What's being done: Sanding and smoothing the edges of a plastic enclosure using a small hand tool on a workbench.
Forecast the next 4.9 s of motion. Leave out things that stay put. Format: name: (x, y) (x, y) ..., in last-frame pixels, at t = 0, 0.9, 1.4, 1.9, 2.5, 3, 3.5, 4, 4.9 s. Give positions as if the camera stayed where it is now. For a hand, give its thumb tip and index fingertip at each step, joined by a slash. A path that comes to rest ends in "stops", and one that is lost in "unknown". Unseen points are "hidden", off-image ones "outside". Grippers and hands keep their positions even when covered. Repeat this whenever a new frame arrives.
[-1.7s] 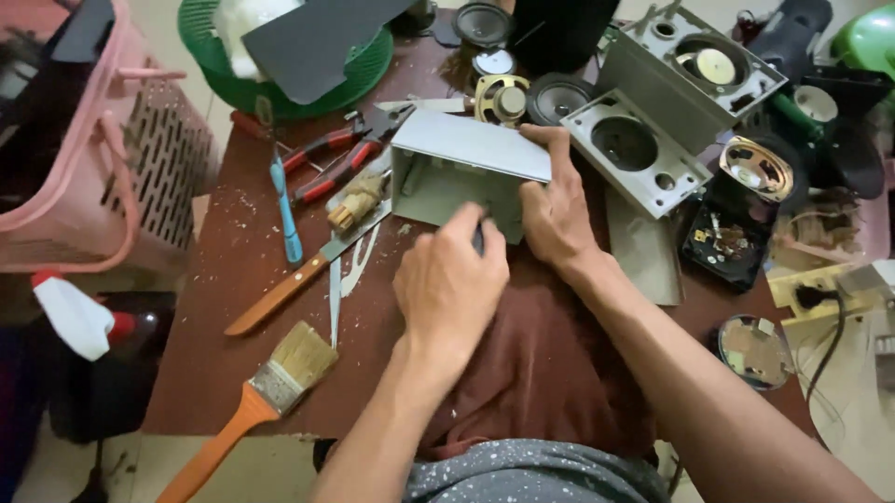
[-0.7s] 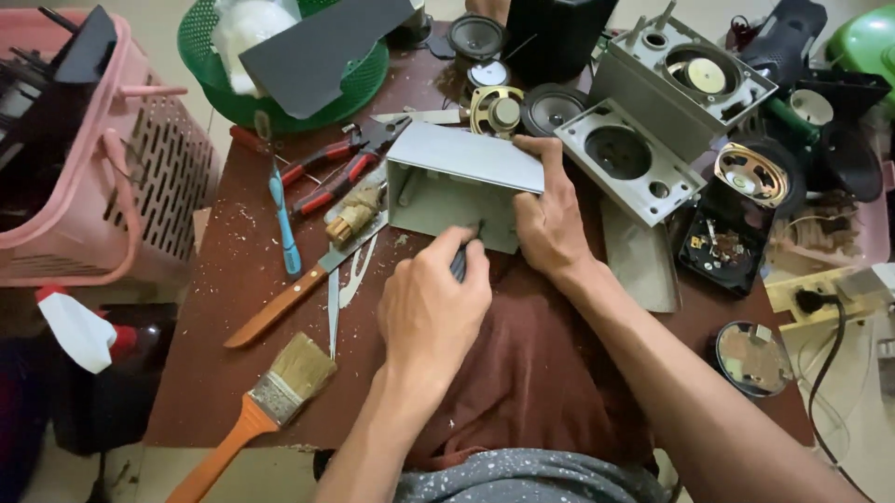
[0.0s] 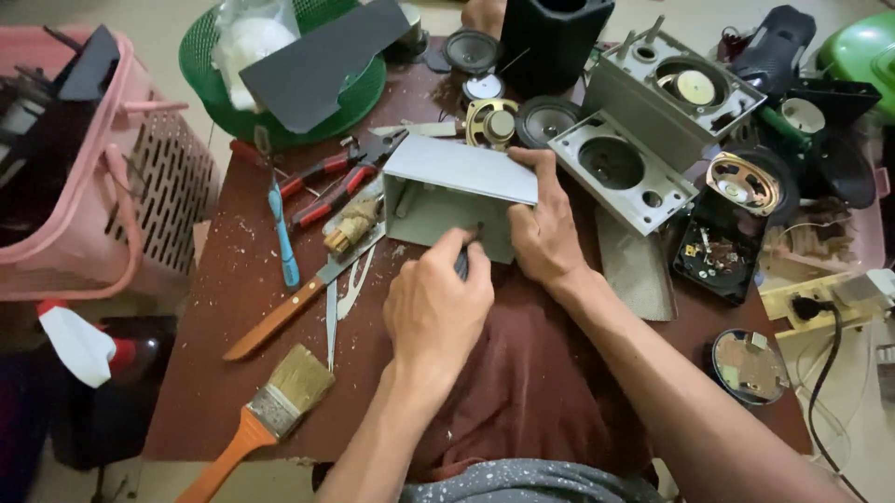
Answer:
small dark-handled scraping tool: (464, 256) (459, 255) (450, 271) (450, 268) (448, 276) (455, 240) (455, 254) (462, 235) (459, 224)
left hand: (477, 247)/(477, 241) (471, 246)/(473, 241) (461, 261)/(466, 254) (464, 256)/(466, 248) (460, 267)/(465, 254) (471, 230)/(470, 222) (468, 244)/(469, 236) (476, 229)/(479, 221) (471, 218)/(470, 213)
right hand: (523, 215)/(514, 156) (521, 217)/(512, 158) (521, 213)/(513, 154) (522, 212)/(514, 153) (523, 217)/(513, 156) (521, 215)/(513, 155) (520, 212)/(512, 156) (523, 195)/(512, 150) (519, 203)/(508, 154)

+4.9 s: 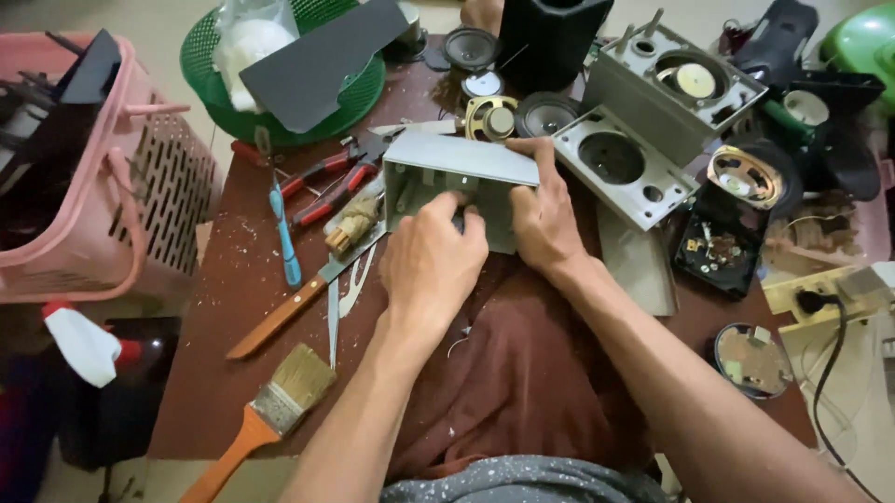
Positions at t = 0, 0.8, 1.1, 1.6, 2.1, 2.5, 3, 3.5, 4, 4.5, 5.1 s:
small dark-handled scraping tool: (460, 218) (443, 240) (441, 242) (447, 235) (451, 215) (459, 213) (456, 239) (453, 229) (462, 234) (469, 246) (467, 286)
left hand: (473, 211)/(472, 206) (458, 229)/(460, 225) (459, 235)/(464, 229) (462, 226)/(465, 221) (470, 211)/(470, 207) (475, 211)/(475, 207) (470, 231)/(473, 225) (470, 220)/(470, 213) (484, 222)/(482, 221) (482, 235)/(480, 229) (485, 274)/(495, 259)

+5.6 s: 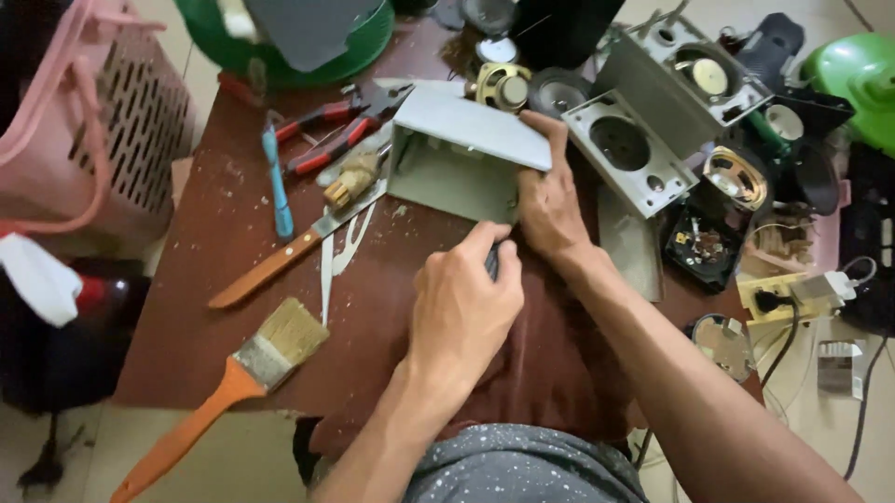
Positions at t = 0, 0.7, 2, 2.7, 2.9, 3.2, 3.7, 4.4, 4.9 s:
small dark-handled scraping tool: (494, 257) (486, 255) (491, 263) (490, 246) (488, 249) (437, 273) (468, 259) (470, 258) (471, 252)
left hand: (509, 246)/(513, 232) (498, 245)/(507, 233) (502, 261)/(506, 243) (501, 240)/(508, 228) (499, 241)/(504, 230) (465, 264)/(470, 244) (463, 279)/(471, 248) (470, 261)/(482, 245) (479, 248)/(494, 241)
right hand: (530, 167)/(525, 102) (525, 174)/(518, 113) (526, 171)/(518, 111) (525, 178)/(518, 115) (521, 175)/(516, 110) (508, 165)/(514, 110) (509, 169)/(515, 118) (509, 164)/(511, 121) (519, 162)/(516, 123)

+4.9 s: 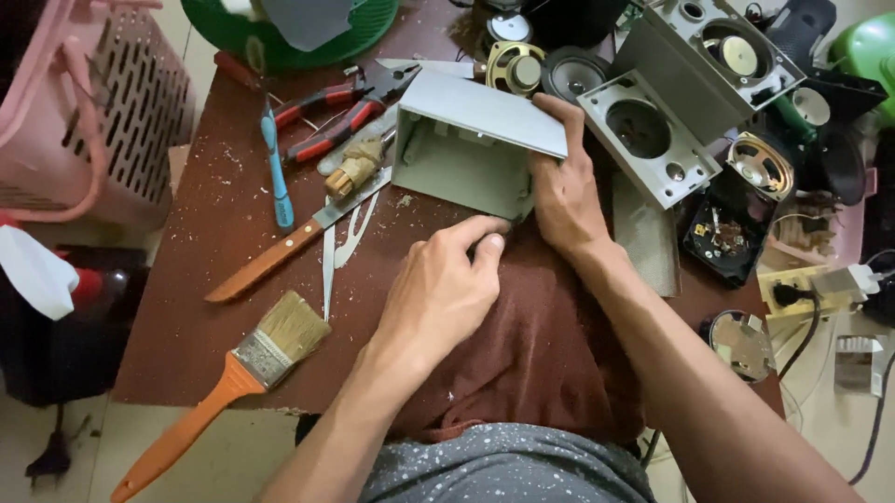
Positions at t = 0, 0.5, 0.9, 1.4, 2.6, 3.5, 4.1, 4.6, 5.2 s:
small dark-handled scraping tool: (484, 243) (512, 238) (505, 248) (489, 242) (497, 234) (491, 238) (484, 223) (482, 211) (501, 236)
left hand: (493, 240)/(509, 232) (505, 248)/(519, 239) (505, 251)/(520, 239) (496, 236)/(518, 228) (495, 237)/(507, 244) (494, 255)/(502, 251) (478, 253)/(496, 234) (463, 232)/(483, 228) (498, 251)/(504, 251)
right hand: (538, 149)/(536, 106) (542, 143)/(534, 88) (545, 134)/(533, 86) (544, 143)/(537, 86) (546, 141)/(538, 105) (548, 156)/(544, 106) (545, 161)/(540, 96) (544, 162)/(543, 103) (544, 163)/(543, 104)

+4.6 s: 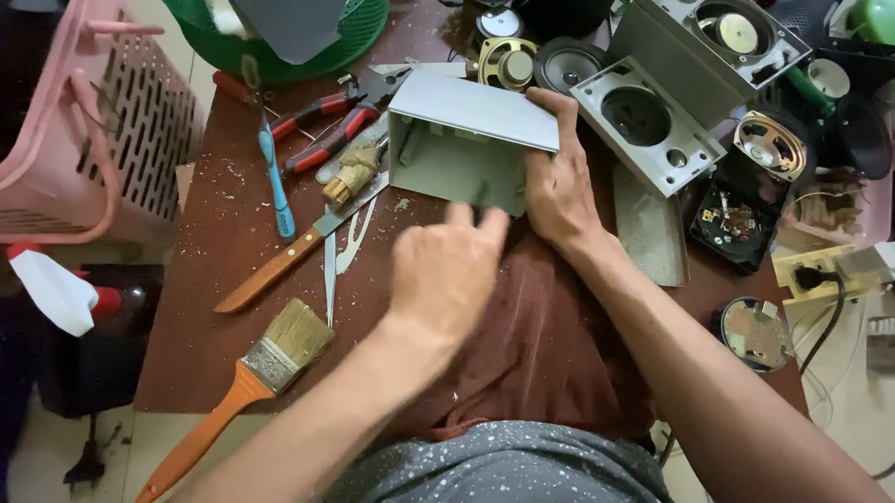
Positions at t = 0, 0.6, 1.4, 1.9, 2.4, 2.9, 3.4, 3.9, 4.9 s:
small dark-handled scraping tool: (478, 210) (499, 233) (489, 232) (492, 234) (499, 238) (490, 233) (496, 238) (496, 235) (459, 205)
left hand: (460, 231)/(481, 226) (496, 248)/(502, 248) (488, 254)/(499, 239) (479, 265)/(503, 246) (482, 270)/(510, 253) (475, 263)/(501, 245) (481, 267)/(507, 247) (485, 269)/(508, 252) (430, 224)/(457, 223)

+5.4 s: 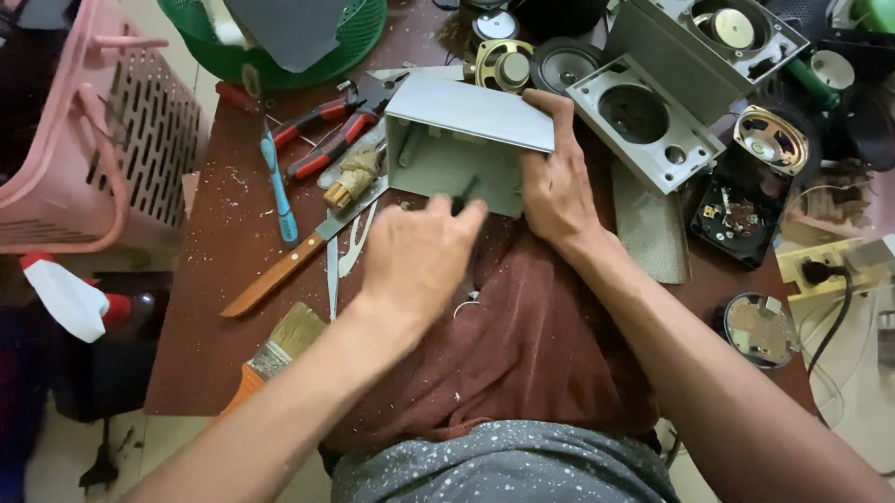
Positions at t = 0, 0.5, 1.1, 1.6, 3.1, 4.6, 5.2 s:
small dark-handled scraping tool: (460, 201) (481, 214) (467, 199) (495, 213) (464, 181) (446, 164) (411, 200)
left hand: (448, 221)/(471, 206) (468, 246)/(492, 240) (454, 228)/(475, 226) (484, 242)/(507, 240) (456, 212)/(467, 229) (431, 197)/(441, 184) (421, 199)/(397, 171)
right hand: (528, 152)/(527, 100) (527, 157)/(519, 92) (532, 153)/(521, 93) (529, 152)/(522, 95) (529, 146)/(524, 90) (524, 150)/(531, 89) (518, 152)/(545, 98)

